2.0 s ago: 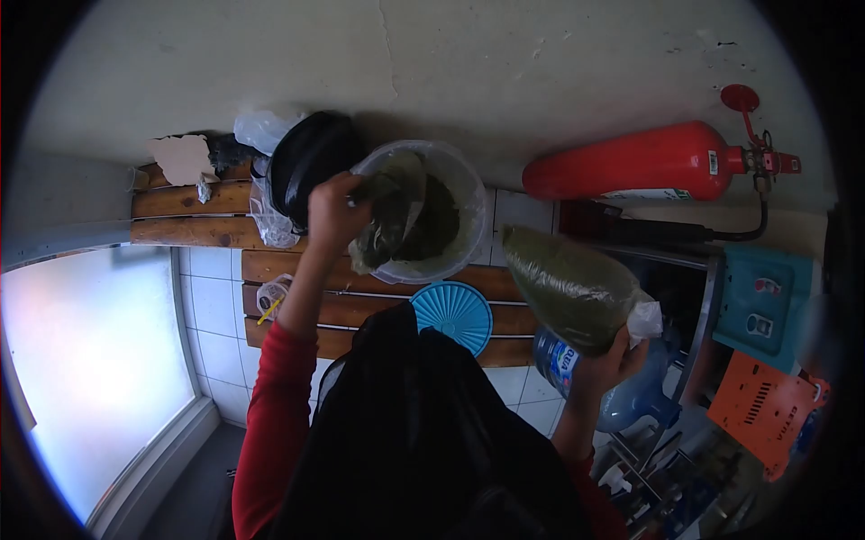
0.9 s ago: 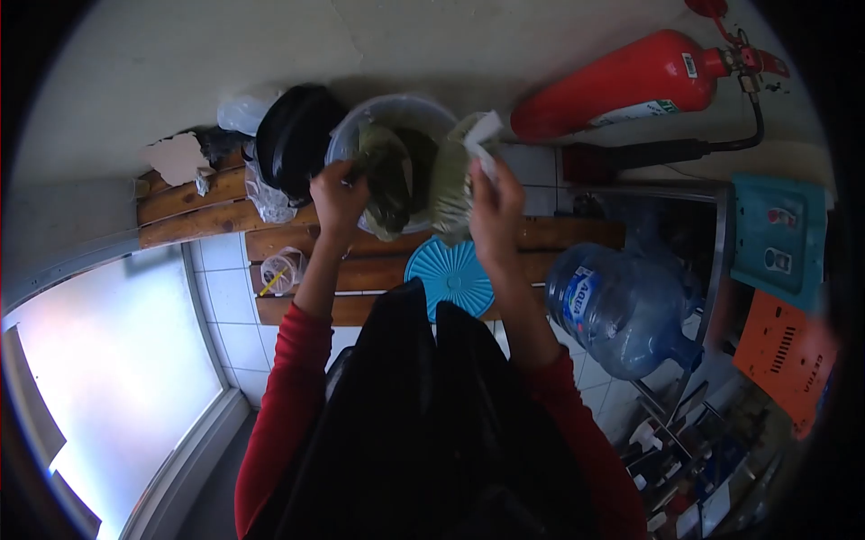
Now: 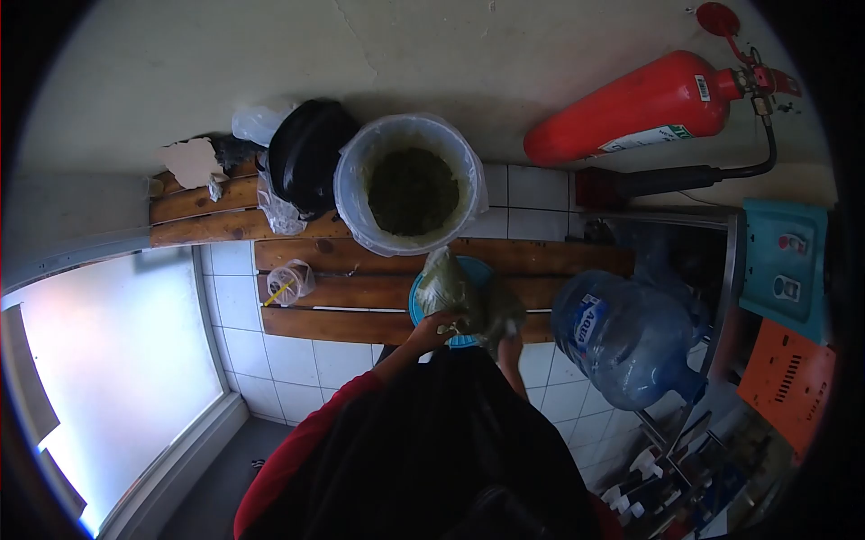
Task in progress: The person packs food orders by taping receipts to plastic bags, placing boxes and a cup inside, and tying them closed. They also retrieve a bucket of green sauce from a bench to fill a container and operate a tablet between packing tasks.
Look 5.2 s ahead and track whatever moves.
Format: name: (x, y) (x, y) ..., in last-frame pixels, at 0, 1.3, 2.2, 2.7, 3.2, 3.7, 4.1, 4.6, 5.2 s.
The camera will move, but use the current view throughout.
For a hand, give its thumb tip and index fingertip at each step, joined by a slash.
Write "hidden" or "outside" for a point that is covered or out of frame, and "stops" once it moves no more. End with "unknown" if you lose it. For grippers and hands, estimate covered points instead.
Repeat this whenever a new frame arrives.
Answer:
smaller plastic bag of green sauce: (446, 290) outside hidden hidden hidden hidden hidden hidden hidden
translucent bucket of green sauce: (409, 184) outside outside outside outside outside outside hidden hidden
left hand: (448, 328)/(451, 314) outside outside outside outside outside outside outside outside
right hand: (506, 325)/(508, 321) outside/(467, 539) outside outside outside outside outside outside outside

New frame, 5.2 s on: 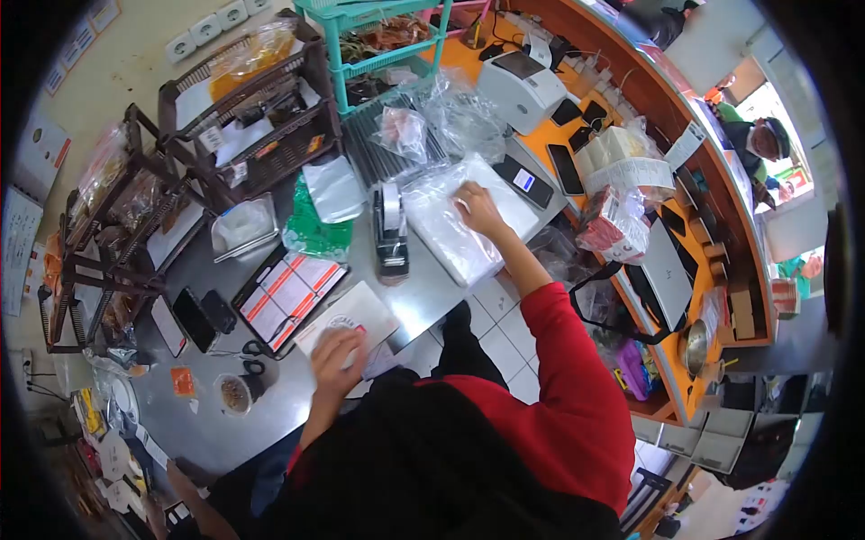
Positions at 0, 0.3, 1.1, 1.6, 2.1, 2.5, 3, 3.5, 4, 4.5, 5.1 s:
bagged red food box with receipt: (615, 224) (615, 224) (615, 224) (616, 228) (620, 222) (616, 229) (671, 207) hidden hidden hidden hidden
large clear plastic bag: (466, 219) (462, 214) (481, 221) (484, 218) (563, 292) (558, 271) (517, 288) (485, 291) (560, 285) (480, 341) (502, 351)
left hand: (365, 342)/(364, 338) (497, 234)/(471, 202) (482, 200)/(453, 179) (504, 208)/(477, 190) (572, 278)/(547, 267) (598, 265)/(579, 264) (530, 290)/(514, 288) (501, 282)/(492, 289) (567, 280)/(565, 293) (478, 341)/(469, 336) (476, 439)/(468, 449)
right hand: (459, 212)/(455, 204) (444, 181)/(442, 175) (557, 145)/(561, 128) (624, 229)/(628, 216) (633, 225)/(632, 213) (629, 202)/(626, 198) (702, 185)/(703, 182) (749, 156)/(749, 155) (647, 210)/(642, 196) (484, 339)/(484, 329) (557, 259)/(567, 254)

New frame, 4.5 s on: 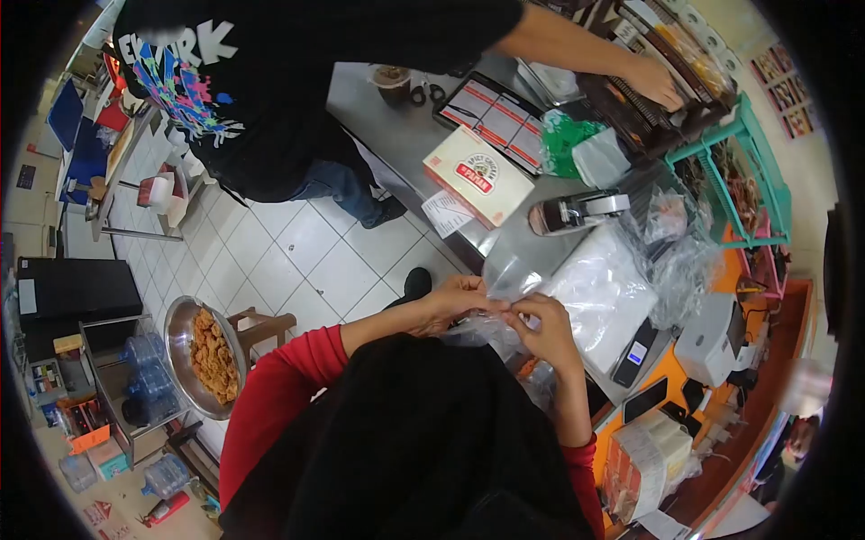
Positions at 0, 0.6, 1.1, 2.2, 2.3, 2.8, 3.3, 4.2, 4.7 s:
red and cream Si Paman food box: (477, 177) (477, 177) (477, 177) (546, 88) (472, 87) (449, 169) (457, 186) stops
large clear plastic bag: (493, 317) (505, 325) (483, 317) (437, 171) (414, 186) (431, 171) (463, 190) (486, 210) (486, 210)
bundle of small plastic bags: (600, 158) (600, 158) (600, 158) (600, 158) (600, 158) (600, 158) (600, 158) (607, 141) (622, 149)
left hand: (503, 307)/(503, 301) (407, 301)/(392, 293) (392, 312)/(383, 317) (396, 133)/(396, 123) (389, 123)/(389, 120) (351, 96)/(356, 101) (387, 94)/(378, 80) (623, 146)/(616, 152) (629, 137)/(621, 133)
right hand: (507, 314)/(517, 313) (616, 371)/(624, 380) (580, 337)/(588, 336) (484, 94)/(517, 66) (427, 96)/(475, 64) (449, 188)/(420, 131) (607, 116)/(600, 115) (627, 147)/(627, 147) (658, 160)/(658, 161)

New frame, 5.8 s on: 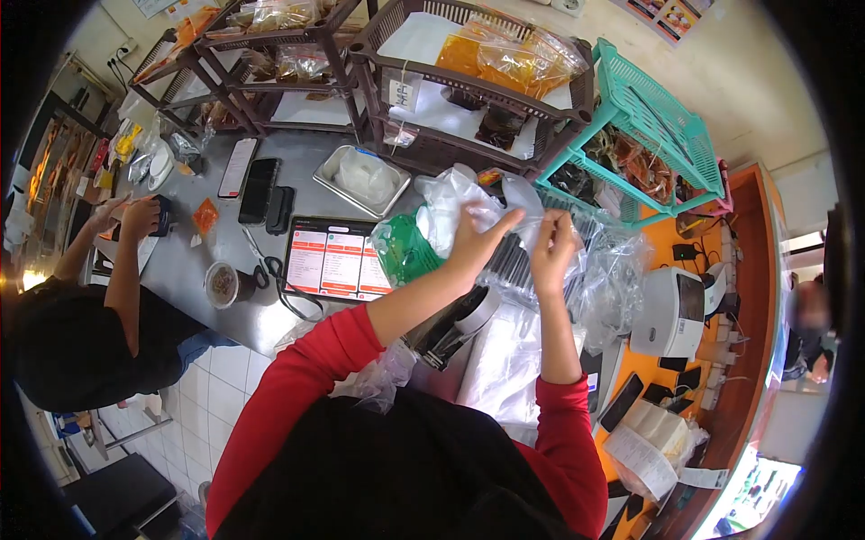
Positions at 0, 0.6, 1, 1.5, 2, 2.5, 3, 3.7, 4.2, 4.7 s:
red and cream Si Paman food box: (333, 358) (333, 358) (333, 358) (333, 358) (333, 358) (333, 358) (333, 358) (333, 358) (345, 383) (280, 356)
large clear plastic bag: (374, 374) (374, 374) (374, 374) (374, 374) (374, 374) (374, 374) (374, 374) (300, 387) (328, 386) (275, 362)
small clear plastic bag: (522, 207) (488, 250) (674, 247) (292, 404) (279, 406) (314, 414) (255, 412) (228, 434) (243, 420) hidden
left hand: (502, 218)/(475, 194) (501, 212)/(484, 216) (411, 307)/(399, 230) (266, 399)/(268, 397) (288, 417)/(274, 410) (295, 404)/(280, 389) (239, 425)/(232, 422) (239, 450)/(220, 444) (320, 420)/(335, 393) (212, 341)/(223, 363)
right hand: (548, 218)/(545, 219) (520, 226)/(524, 222) (670, 314)/(672, 313) (318, 388)/(312, 379) (303, 412)/(297, 406) (330, 414)/(320, 411) (278, 416)/(275, 409) (259, 464)/(246, 434) (189, 397)/(194, 396) (316, 371)/(291, 350)

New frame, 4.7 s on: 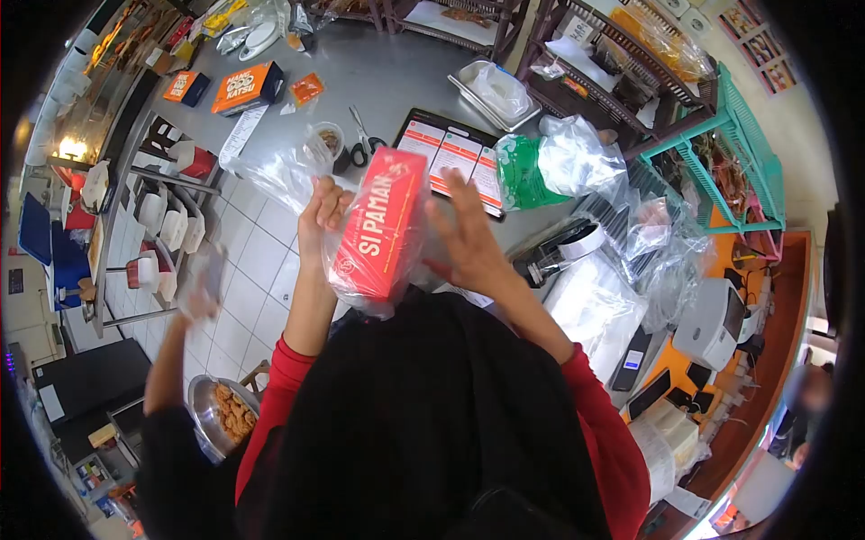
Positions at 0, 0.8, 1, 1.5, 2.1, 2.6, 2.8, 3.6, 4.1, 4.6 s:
red and cream Si Paman food box: (377, 227) (379, 271) (390, 228) stops
large clear plastic bag: (362, 236) (354, 253) (360, 226) (370, 235) (385, 247) (369, 243) (363, 240) (360, 235) (359, 242) (376, 243)
left hand: (317, 179)/(323, 206) (355, 227)/(357, 228) (354, 199)/(371, 207) (363, 217)/(361, 219) (375, 243)/(372, 231) (362, 230)/(365, 224) (363, 230)/(364, 224) (367, 234)/(368, 228) (368, 234)/(371, 230) (358, 243)/(363, 229)
right hand: (432, 243)/(433, 200) (496, 81)/(493, 80) (491, 80)/(493, 79) (494, 69)/(497, 63) (383, 225)/(387, 223) (371, 257)/(369, 244) (370, 253)/(370, 244) (375, 231)/(376, 232) (377, 231)/(378, 232) (399, 216)/(397, 211)

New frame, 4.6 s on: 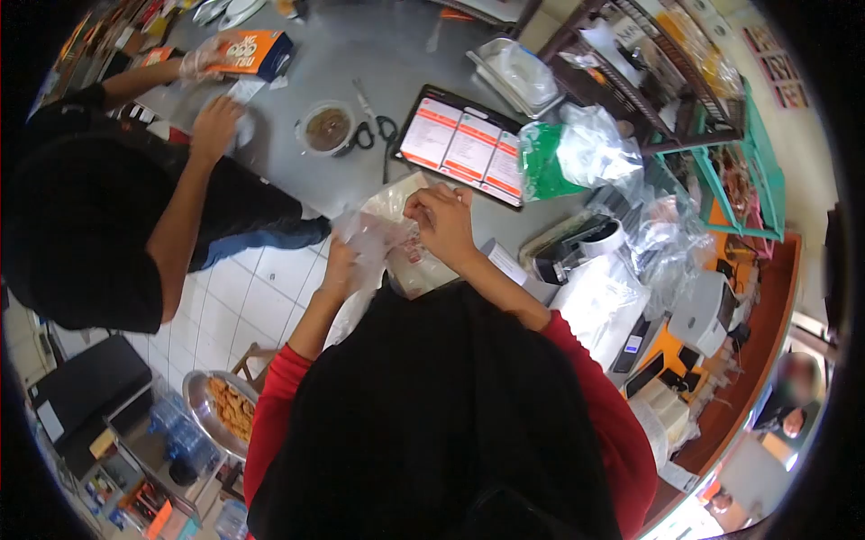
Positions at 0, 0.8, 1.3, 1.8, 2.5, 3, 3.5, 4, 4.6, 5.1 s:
white paper receipt: (504, 266) (485, 291) (473, 300) (489, 322) (413, 289) (413, 284) (380, 267) (372, 256) (383, 262) (383, 262)
lidded plastic cup of dark drink: (327, 130) (327, 130) (327, 130) (327, 130) (327, 130) (327, 130) (501, 237) (504, 238) (504, 238) hidden
left hand: (374, 240)/(378, 224) (488, 275)/(478, 255) (509, 257)/(564, 250) (512, 306)/(558, 254) (431, 302)/(438, 271) (453, 290)/(441, 245) (405, 291)/(422, 247) (403, 270)/(417, 245) (542, 287)/(560, 268) (530, 281)/(552, 268)
right hand: (422, 212)/(421, 207) (484, 305)/(523, 260) (583, 278)/(576, 273) (531, 321)/(551, 301) (459, 279)/(483, 265) (482, 288)/(521, 259) (485, 250)/(526, 205) (427, 259)/(442, 277) (580, 275)/(577, 269) (533, 317)/(537, 317)

